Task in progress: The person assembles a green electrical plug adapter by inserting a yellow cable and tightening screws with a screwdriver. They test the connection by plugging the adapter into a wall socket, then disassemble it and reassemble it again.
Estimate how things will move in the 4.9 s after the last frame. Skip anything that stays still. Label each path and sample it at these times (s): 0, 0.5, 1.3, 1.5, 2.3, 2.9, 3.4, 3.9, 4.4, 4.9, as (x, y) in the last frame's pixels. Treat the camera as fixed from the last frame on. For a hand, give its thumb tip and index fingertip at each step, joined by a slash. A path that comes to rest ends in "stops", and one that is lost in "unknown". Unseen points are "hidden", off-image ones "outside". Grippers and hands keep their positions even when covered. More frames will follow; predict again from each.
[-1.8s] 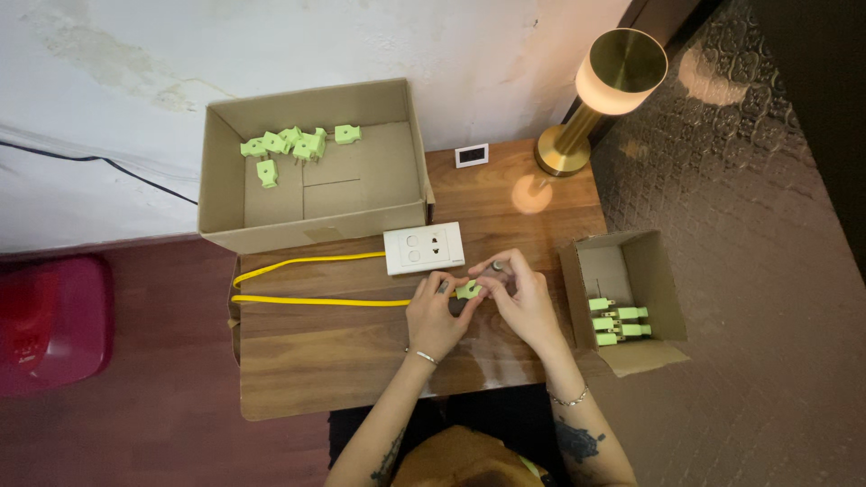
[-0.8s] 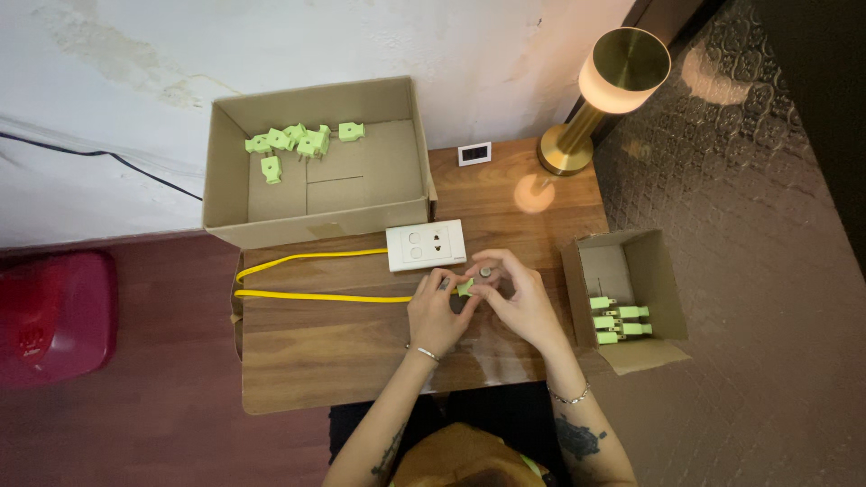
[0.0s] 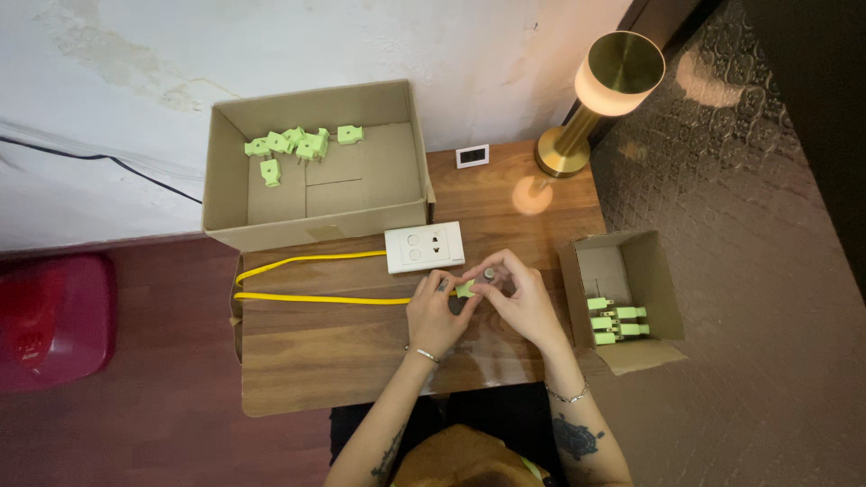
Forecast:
right hand: (467, 287)/(473, 269) (484, 273)/(467, 252) (479, 275)/(467, 252) (466, 287)/(471, 259) (470, 286)/(471, 257) (480, 279)/(470, 272) (468, 288)/(472, 270) (485, 275)/(468, 261) (469, 288)/(474, 277) (484, 277)/(469, 269)

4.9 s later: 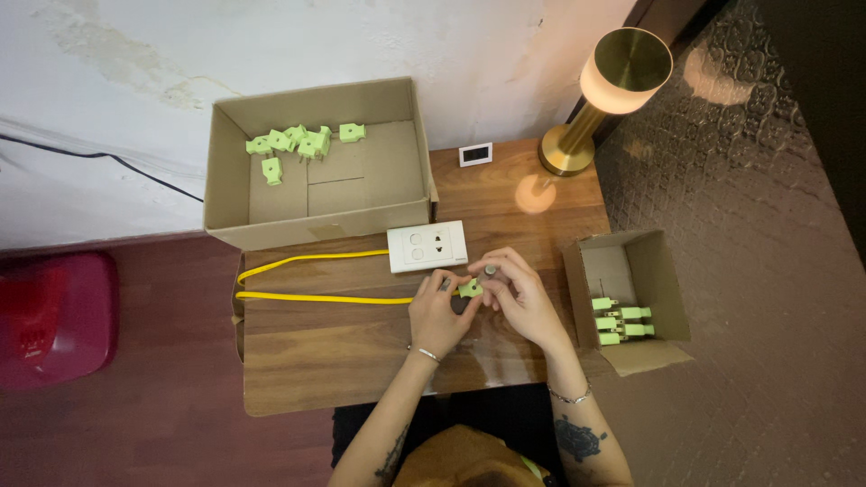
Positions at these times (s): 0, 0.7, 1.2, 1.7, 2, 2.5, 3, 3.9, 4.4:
right hand: (488, 277)/(472, 269) (469, 286)/(477, 273) (475, 286)/(476, 253) (478, 283)/(476, 278) (483, 279)/(471, 259) (473, 286)/(475, 273) (471, 289)/(472, 258) (494, 271)/(476, 250) (468, 291)/(476, 276)

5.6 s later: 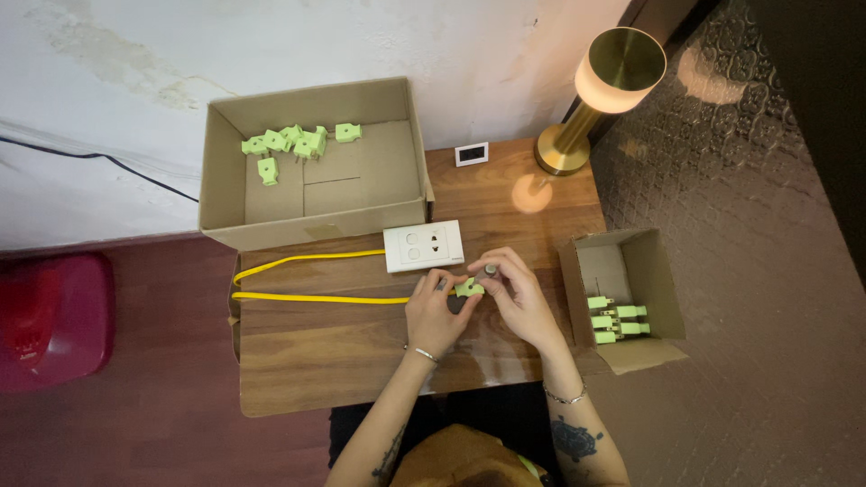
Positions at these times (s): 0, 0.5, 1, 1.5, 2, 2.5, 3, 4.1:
clear-handled screwdriver: (484, 273) (485, 274) (514, 254) stops
left hand: (480, 299)/(465, 284) (480, 299)/(466, 283) (481, 300)/(466, 283) (480, 299)/(466, 282) (478, 299)/(466, 282) (469, 304)/(466, 280) (468, 318)/(466, 295) (447, 306)/(450, 302)
right hand: (479, 276)/(469, 268) (483, 275)/(471, 261) (515, 261)/(522, 256) (514, 272)/(519, 260) (488, 292)/(486, 278) (497, 282)/(493, 274) (498, 281)/(493, 275) (472, 308)/(472, 290)

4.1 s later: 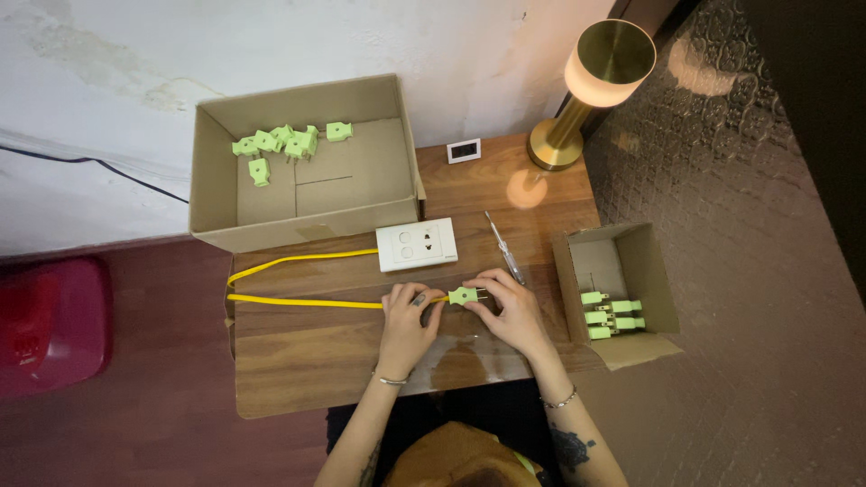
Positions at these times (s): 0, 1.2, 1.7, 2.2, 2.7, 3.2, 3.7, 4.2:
green plug cover: (463, 295) (477, 268) (473, 274) (475, 271) stops
right hand: (465, 305)/(465, 287) (487, 278)/(484, 260) (484, 283)/(472, 268) (486, 279)/(478, 267) (489, 278)/(479, 269) (486, 292)/(481, 288) (486, 291)/(482, 290) (493, 287)/(491, 286)

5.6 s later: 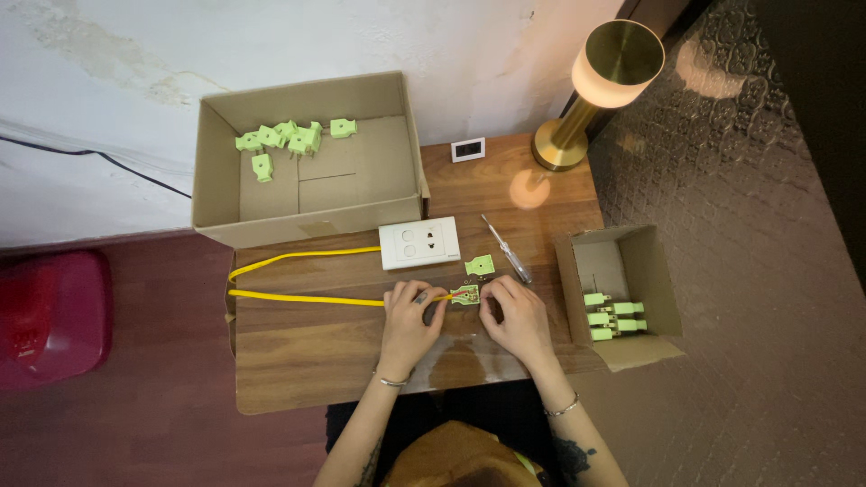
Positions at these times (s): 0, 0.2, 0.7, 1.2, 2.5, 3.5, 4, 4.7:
left hand: (443, 302)/(445, 298) (443, 303)/(445, 297) (443, 302)/(445, 298) (443, 304)/(444, 301) (419, 282)/(421, 278) (458, 303)/(453, 289) (464, 306)/(458, 290) (465, 307)/(460, 291)
right hand: (485, 304)/(484, 300) (489, 297)/(489, 294) (492, 293)/(490, 289) (473, 307)/(476, 287) (473, 307)/(476, 287) (474, 306)/(476, 287) (493, 289)/(492, 285) (492, 289)/(493, 289)

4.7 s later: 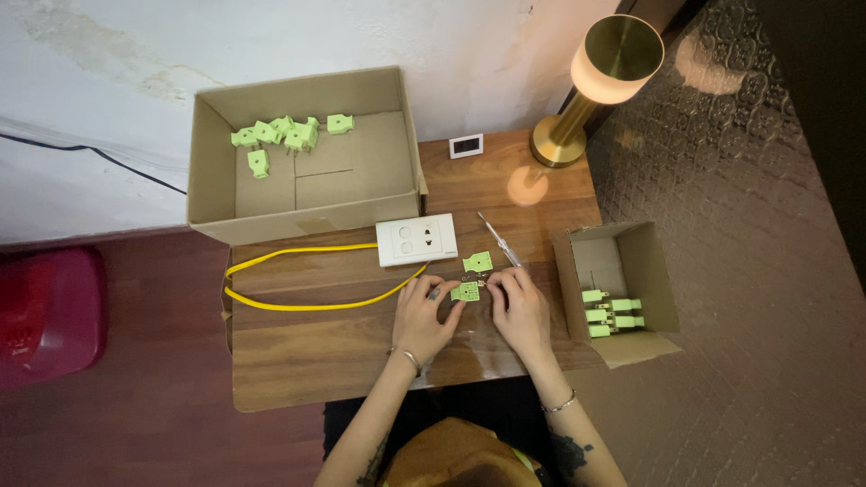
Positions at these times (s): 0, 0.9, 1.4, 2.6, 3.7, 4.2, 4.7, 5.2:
right hand: (490, 286)/(491, 286) (481, 296)/(481, 296) (493, 283)/(492, 281) (485, 288)/(487, 289) (486, 275)/(475, 263) (486, 271)/(483, 254) (483, 277)/(487, 255) (484, 286)/(478, 265)

